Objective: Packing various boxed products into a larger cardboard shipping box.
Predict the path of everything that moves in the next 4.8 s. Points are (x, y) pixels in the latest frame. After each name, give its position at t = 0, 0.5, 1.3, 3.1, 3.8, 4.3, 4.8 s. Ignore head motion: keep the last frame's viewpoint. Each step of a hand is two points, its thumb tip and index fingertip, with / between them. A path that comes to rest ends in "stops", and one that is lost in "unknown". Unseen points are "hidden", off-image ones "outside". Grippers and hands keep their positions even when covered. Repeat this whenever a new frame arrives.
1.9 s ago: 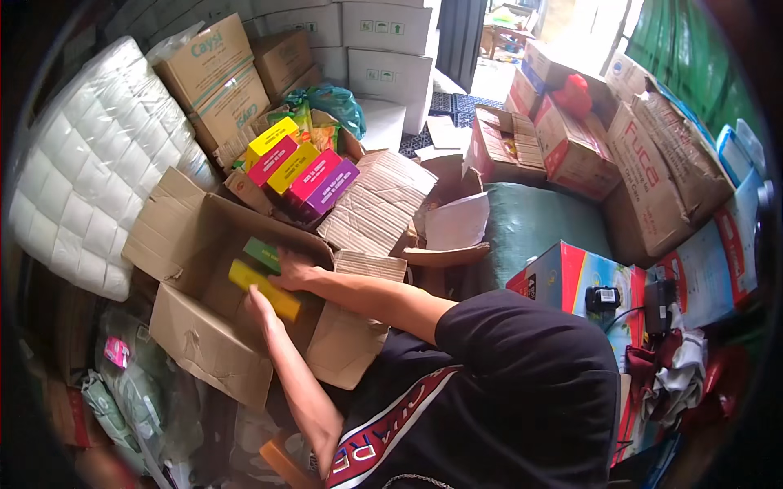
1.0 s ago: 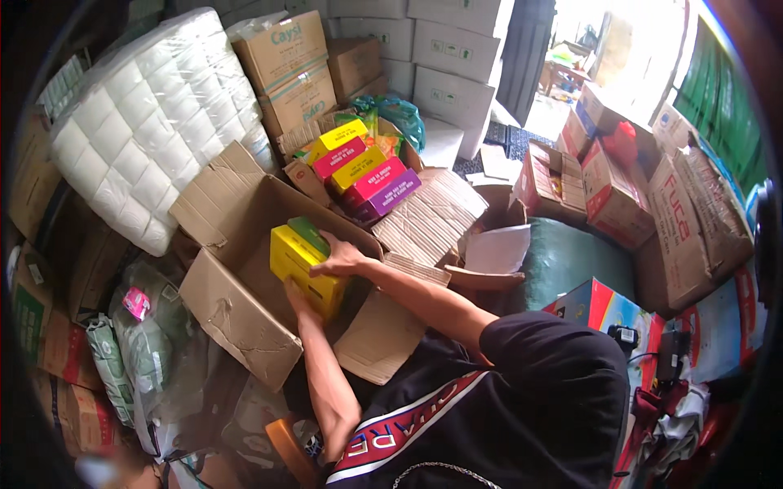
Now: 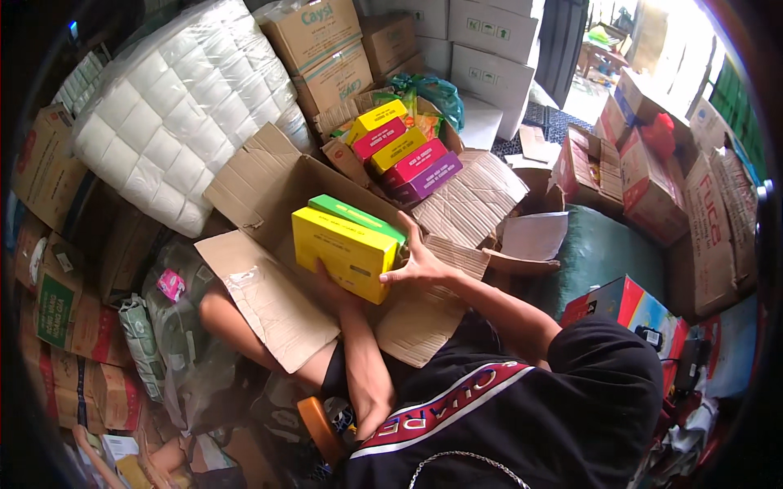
large open cardboard shipping box: (318, 251) (318, 251) (330, 248) stops
yellow product box: (344, 253) (349, 249) (372, 83) (362, 104) stops
green product box: (357, 219) (364, 213) (372, 119) (355, 131) stops
left hand: (313, 262)/(332, 240) (317, 256)/(340, 236) (361, 244)/(369, 246) (360, 257)/(370, 259) (356, 258)/(361, 258) (361, 255)/(362, 254) (403, 236)/(356, 213)
right hand: (380, 279)/(402, 208) (377, 265)/(401, 217) (401, 72)/(407, 90) (400, 196)/(407, 178) (409, 203)/(470, 161) (413, 196)/(476, 161) (435, 171)/(492, 145)

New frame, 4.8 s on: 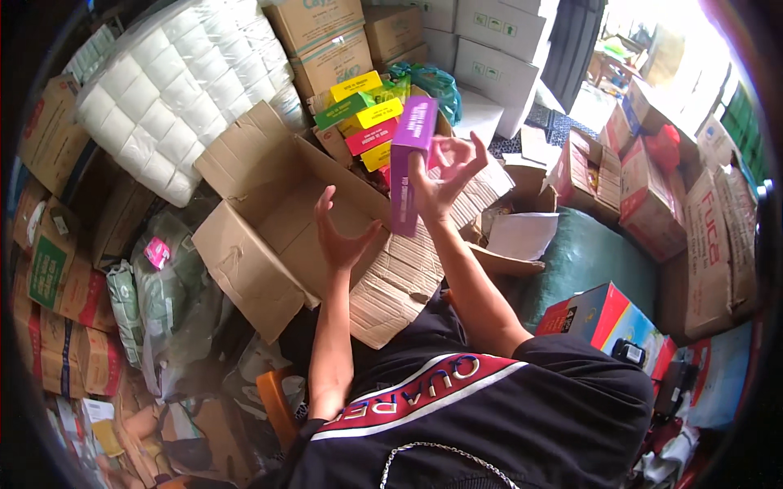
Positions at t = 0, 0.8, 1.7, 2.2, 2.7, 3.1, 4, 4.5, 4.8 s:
purple product box: (412, 159) (295, 204) (368, 236) (370, 241) (371, 241) (368, 243) stops
red-pink product box: (387, 175) (387, 175) (387, 175) (392, 176) (393, 175) (402, 170) (339, 187) (308, 204) (326, 236)
left hand: (374, 218)/(329, 191) (325, 224)/(287, 227) (368, 255)/(359, 241) (364, 233)/(357, 231) (361, 235)/(358, 229) (356, 232)/(354, 225) (367, 201)/(329, 177) (319, 210)/(292, 208) (345, 227)/(325, 216)
right hand: (407, 152)/(468, 129) (407, 177)/(409, 172) (405, 180)/(412, 172) (385, 189)/(448, 153) (383, 189)/(437, 147) (392, 183)/(443, 147) (359, 174)/(405, 124) (377, 159)/(379, 142) (401, 148)/(401, 136)

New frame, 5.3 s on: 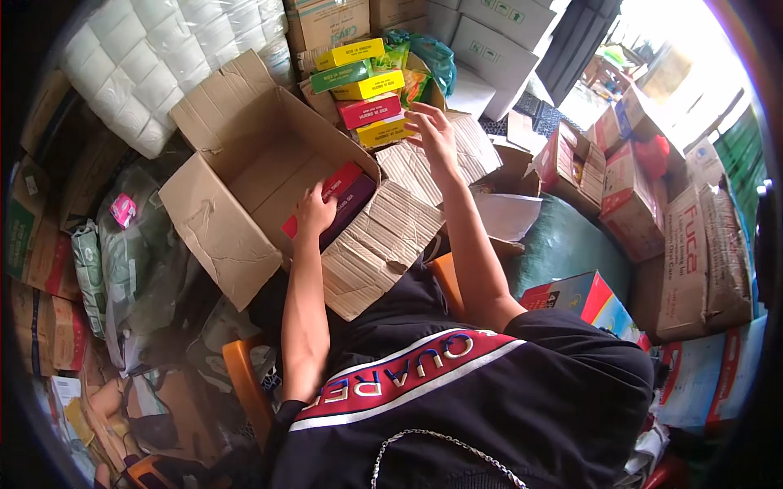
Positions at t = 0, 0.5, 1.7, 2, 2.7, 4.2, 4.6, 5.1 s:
yellow product box: (384, 132) (383, 133) (382, 131) (380, 130) (409, 125) (286, 173) (302, 183) (305, 188)
right hand: (415, 111)/(412, 105) (387, 142)/(406, 117) (361, 139)/(407, 117) (362, 140)/(407, 120) (399, 123)/(448, 94) (509, 111)/(506, 105) (517, 197)/(526, 194) (487, 201)/(496, 197)

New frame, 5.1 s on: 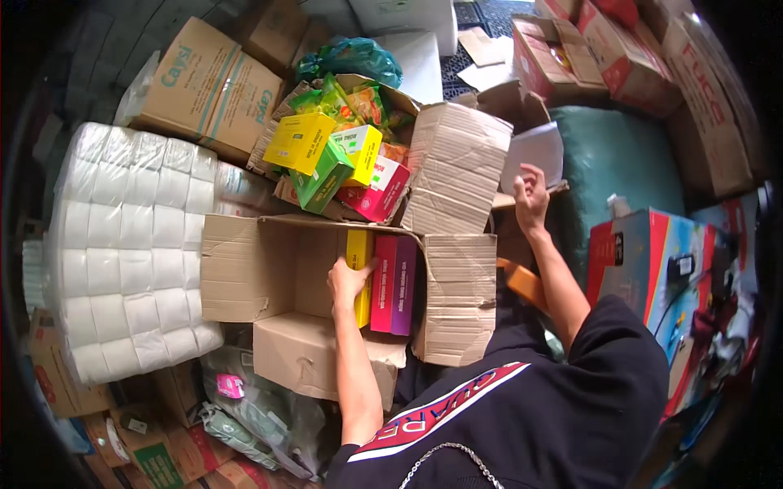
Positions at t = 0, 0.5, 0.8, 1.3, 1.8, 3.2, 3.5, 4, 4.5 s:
large open cardboard shipping box: (336, 281) (336, 281) (342, 285) (344, 278) (342, 280) (347, 280) (344, 281) (346, 299) (337, 298)
yellow product box: (358, 271) (367, 264) (364, 291) stops
left hand: (378, 260)/(353, 258) (382, 261)/(360, 259) (375, 289)/(342, 285) (351, 331)/(312, 336) (337, 343)/(302, 339) (368, 361)/(314, 363) (367, 363)/(313, 370) (371, 359)/(356, 352) (391, 324)/(390, 316)
right hand: (518, 178)/(523, 166) (498, 184)/(500, 188) (469, 223)/(488, 226) (476, 260)/(482, 260) (477, 294)/(494, 284) (407, 370)/(403, 355) (408, 371)/(400, 351) (385, 288)/(370, 278) (359, 195)/(374, 120)

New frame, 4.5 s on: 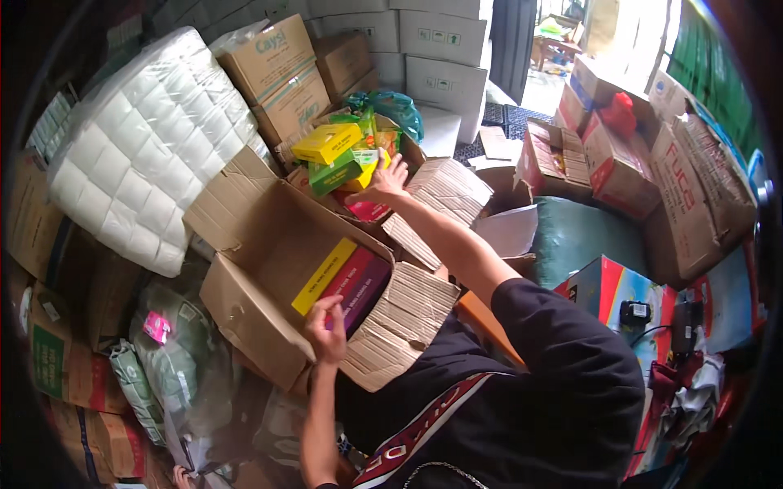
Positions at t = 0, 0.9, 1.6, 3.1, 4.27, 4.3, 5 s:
red-pink product box: (366, 205) (363, 195) (369, 206) (320, 296) (304, 293) (308, 292) (346, 257)
left hand: (340, 304)/(341, 298) (361, 311)/(362, 306) (361, 311)/(363, 305) (323, 311)/(302, 294) (339, 319)/(312, 302) (343, 322)/(317, 303) (325, 300)/(307, 278)
right hand: (353, 201)/(389, 149) (361, 213)/(380, 170) (371, 212)/(397, 182) (378, 335)/(357, 263) (362, 333)/(353, 269) (362, 334)/(353, 266) (361, 333)/(349, 307)

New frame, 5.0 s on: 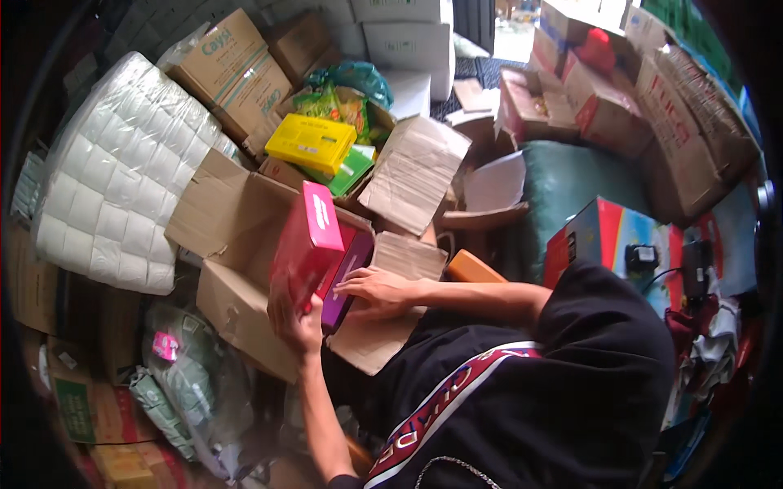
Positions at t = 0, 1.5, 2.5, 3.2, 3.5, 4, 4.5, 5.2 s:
yellow product box: (311, 143) (311, 143) (301, 140) (323, 120) (298, 199) (296, 261) (296, 258) (289, 288)
red-pink product box: (307, 248) (302, 243) (265, 280) stops
left hand: (308, 293)/(285, 274) (317, 268)/(294, 254) (349, 284)/(311, 268) (301, 288)/(306, 275) (295, 284)/(297, 277) (330, 289)/(293, 275) (336, 291)/(296, 275) (356, 291)/(326, 282)
right hand: (353, 317)/(337, 293) (349, 317)/(337, 299) (321, 170)/(336, 119) (355, 129)/(327, 149) (339, 213)/(314, 225) (336, 283)/(319, 255) (336, 236)/(321, 260) (337, 273)/(327, 281)

